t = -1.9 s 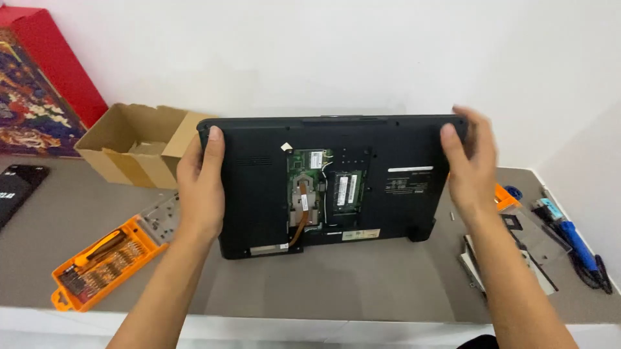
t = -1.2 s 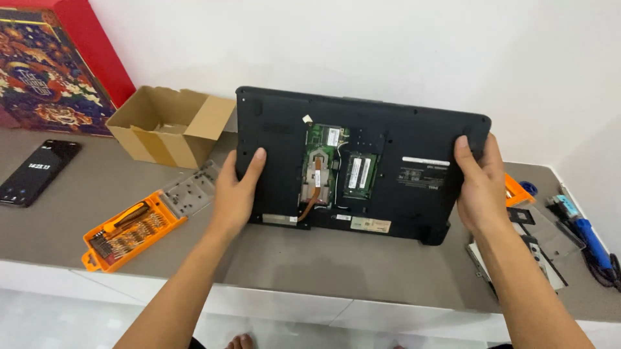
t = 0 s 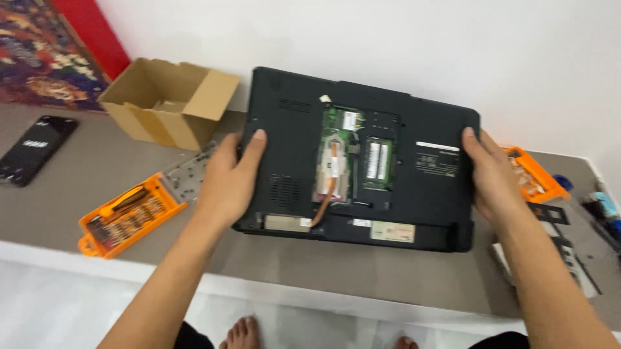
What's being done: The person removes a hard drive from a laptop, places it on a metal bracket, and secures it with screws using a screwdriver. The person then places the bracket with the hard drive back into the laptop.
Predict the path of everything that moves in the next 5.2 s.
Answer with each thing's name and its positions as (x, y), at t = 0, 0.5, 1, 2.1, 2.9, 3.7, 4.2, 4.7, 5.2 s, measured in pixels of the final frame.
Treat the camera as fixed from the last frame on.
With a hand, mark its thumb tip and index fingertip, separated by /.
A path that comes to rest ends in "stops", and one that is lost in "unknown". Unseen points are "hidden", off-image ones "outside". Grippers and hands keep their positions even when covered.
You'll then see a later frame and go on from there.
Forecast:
black laptop: (359, 160) (352, 165) (353, 166) (335, 187) (344, 201) (338, 204) stops
WD hard drive with blue and white label in a caddy: (567, 260) (567, 260) (567, 260) (567, 260) (567, 260) (567, 260) (578, 268) (620, 241) (524, 215)
left hand: (259, 132)/(260, 143) (248, 145)/(240, 176) (246, 151)/(235, 180) (232, 160)/(240, 180) (265, 166)/(249, 186) (230, 174)/(220, 186) (337, 164)/(337, 137) (407, 180)/(411, 152) (484, 222)/(510, 208)
right hand: (467, 130)/(454, 122) (460, 126)/(449, 118) (457, 124)/(443, 119) (433, 139)/(420, 152) (423, 150)/(432, 158) (480, 200)/(482, 179) (561, 308)/(557, 259) outside (548, 236)/(522, 214)

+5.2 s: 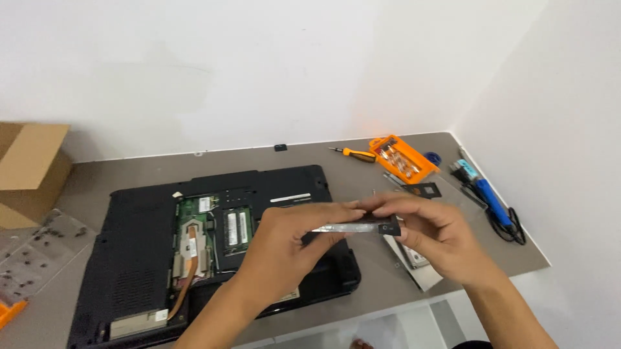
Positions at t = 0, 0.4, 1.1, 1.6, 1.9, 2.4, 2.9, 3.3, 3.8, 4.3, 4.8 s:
WD hard drive with blue and white label in a caddy: (357, 227) (335, 205) (349, 205) (347, 208) (354, 216) (361, 221) (363, 227) (350, 235) (323, 230) (283, 198) (261, 179)
left hand: (345, 232)/(361, 214) (322, 197)/(336, 199) (325, 198)/(347, 199) (328, 209)/(345, 196) (338, 218)/(354, 204) (342, 219)/(361, 217) (342, 222)/(368, 226) (343, 250)/(376, 258) (316, 199)/(355, 244) (286, 182)/(313, 196) (294, 194)/(279, 164)
right hand: (399, 231)/(378, 214) (388, 207)/(367, 167) (391, 194)/(369, 162) (387, 205)/(374, 169) (394, 217)/(382, 181) (401, 207)/(383, 183) (399, 206)/(387, 181) (374, 195)/(376, 203) (359, 205)/(356, 199) (449, 206)/(444, 200) (408, 227)/(415, 196)

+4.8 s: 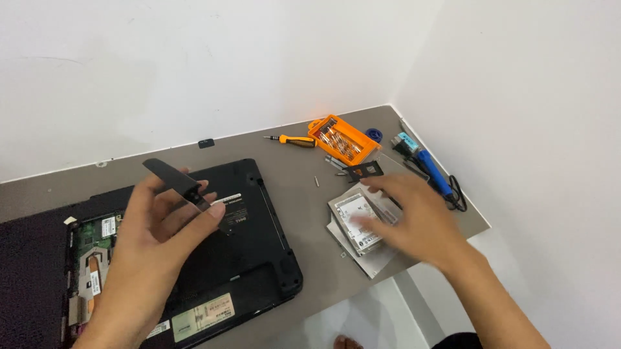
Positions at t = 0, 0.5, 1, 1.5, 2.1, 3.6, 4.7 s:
WD hard drive with blue and white label in a caddy: (182, 190) (194, 196) (190, 228) (192, 230) (180, 232) stops
silver hard drive with blue circuit board: (356, 220) (371, 218) (371, 224) (371, 224) (382, 229) (198, 256) (202, 252)
small metal bracket: (336, 163) (336, 163) (336, 163) (344, 136) (427, 200) (211, 199) (192, 232)
black plastic slot insert: (364, 172) (364, 172) (362, 176) (334, 173) stops
left hand: (213, 209)/(193, 173) (225, 219)/(198, 180) (210, 250)/(186, 199) (230, 245)/(192, 192) (394, 270)/(392, 218) (213, 265)/(192, 223) (204, 268)/(207, 215)
right hand: (355, 218)/(360, 183) (371, 240)/(372, 190) (352, 176)/(350, 164) (346, 130)/(347, 132) (420, 200)/(414, 188) (222, 210)/(232, 198) (218, 241)/(201, 231)

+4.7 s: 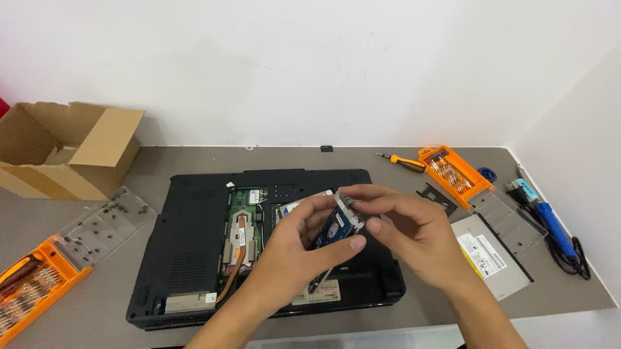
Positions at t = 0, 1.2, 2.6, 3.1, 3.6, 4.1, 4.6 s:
silver hard drive with blue circuit board: (336, 231) (330, 256) (330, 254) (331, 256) (329, 255) (332, 224) (330, 221)
small metal bracket: (349, 209) (357, 224) (357, 224) (350, 222) (345, 219) (356, 210) (355, 210)
left hand: (357, 240)/(348, 201) (344, 220)/(369, 244) (342, 224)/(373, 249) (333, 213)/(368, 246) (324, 202)/(363, 235) (357, 239)/(338, 182) (364, 251)/(326, 178)
right hand: (368, 222)/(354, 211) (371, 237)/(370, 224) (368, 231)/(358, 218) (362, 231)/(360, 221) (356, 233)/(356, 221) (373, 219)/(358, 201) (366, 222)/(353, 202)

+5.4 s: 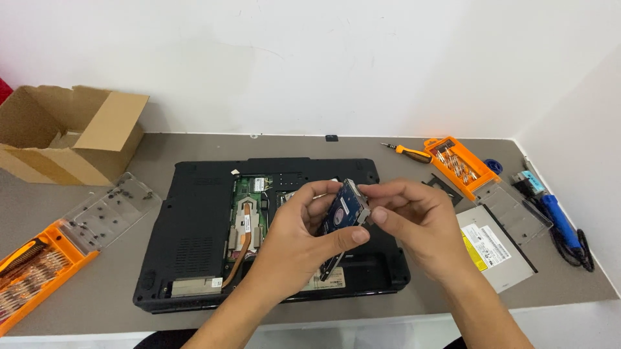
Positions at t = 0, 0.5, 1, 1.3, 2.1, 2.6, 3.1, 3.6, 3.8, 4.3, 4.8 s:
silver hard drive with blue circuit board: (342, 221) (331, 234) (335, 238) (337, 239) (339, 235) (334, 227) (334, 224) (337, 217) (337, 213) (336, 206) (341, 221)
small metal bracket: (357, 199) (346, 194) (357, 203) (358, 203) (361, 196) (379, 172) (375, 173) (375, 176) (374, 178) (366, 185) (365, 188)
left hand: (363, 231)/(347, 192) (316, 190)/(364, 203) (319, 187)/(379, 207) (322, 187)/(378, 208) (319, 187)/(372, 209) (319, 182)/(370, 197) (321, 188)/(336, 182) (319, 187)/(332, 177) (319, 187)/(329, 176) (334, 198)/(338, 177) (337, 199)/(344, 178)
right hand: (372, 212)/(361, 192) (368, 213)/(364, 193) (366, 219)/(374, 202) (367, 215)/(374, 201) (370, 213)/(376, 195) (392, 190)/(399, 173) (390, 190)/(396, 173) (387, 191)/(393, 175) (386, 193)/(391, 174) (380, 197)/(385, 177) (375, 202)/(380, 181)

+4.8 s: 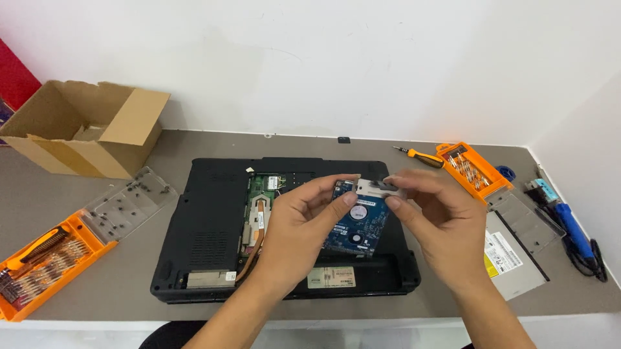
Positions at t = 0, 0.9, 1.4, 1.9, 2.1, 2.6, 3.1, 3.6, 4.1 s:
silver hard drive with blue circuit board: (356, 219) (363, 222) (365, 224) (360, 218) (358, 217) (356, 218) (352, 217) (351, 218) (192, 282)
small metal bracket: (380, 188) (375, 189) (373, 192) (366, 184) (365, 183) (364, 185) (358, 185) (357, 185) (188, 235)
left hand: (353, 197)/(360, 177) (355, 205)/(366, 181) (357, 203)/(368, 184) (342, 190)/(359, 178) (342, 189)/(358, 176) (347, 195)/(356, 177) (342, 190)/(350, 175) (340, 193)/(348, 180) (163, 249)/(181, 237)
right hand: (390, 202)/(395, 181) (385, 202)/(387, 181) (384, 203)/(387, 191) (386, 202)/(385, 172) (388, 197)/(382, 181) (384, 199)/(381, 180) (375, 205)/(374, 179) (377, 198)/(372, 182) (225, 241)/(219, 222)

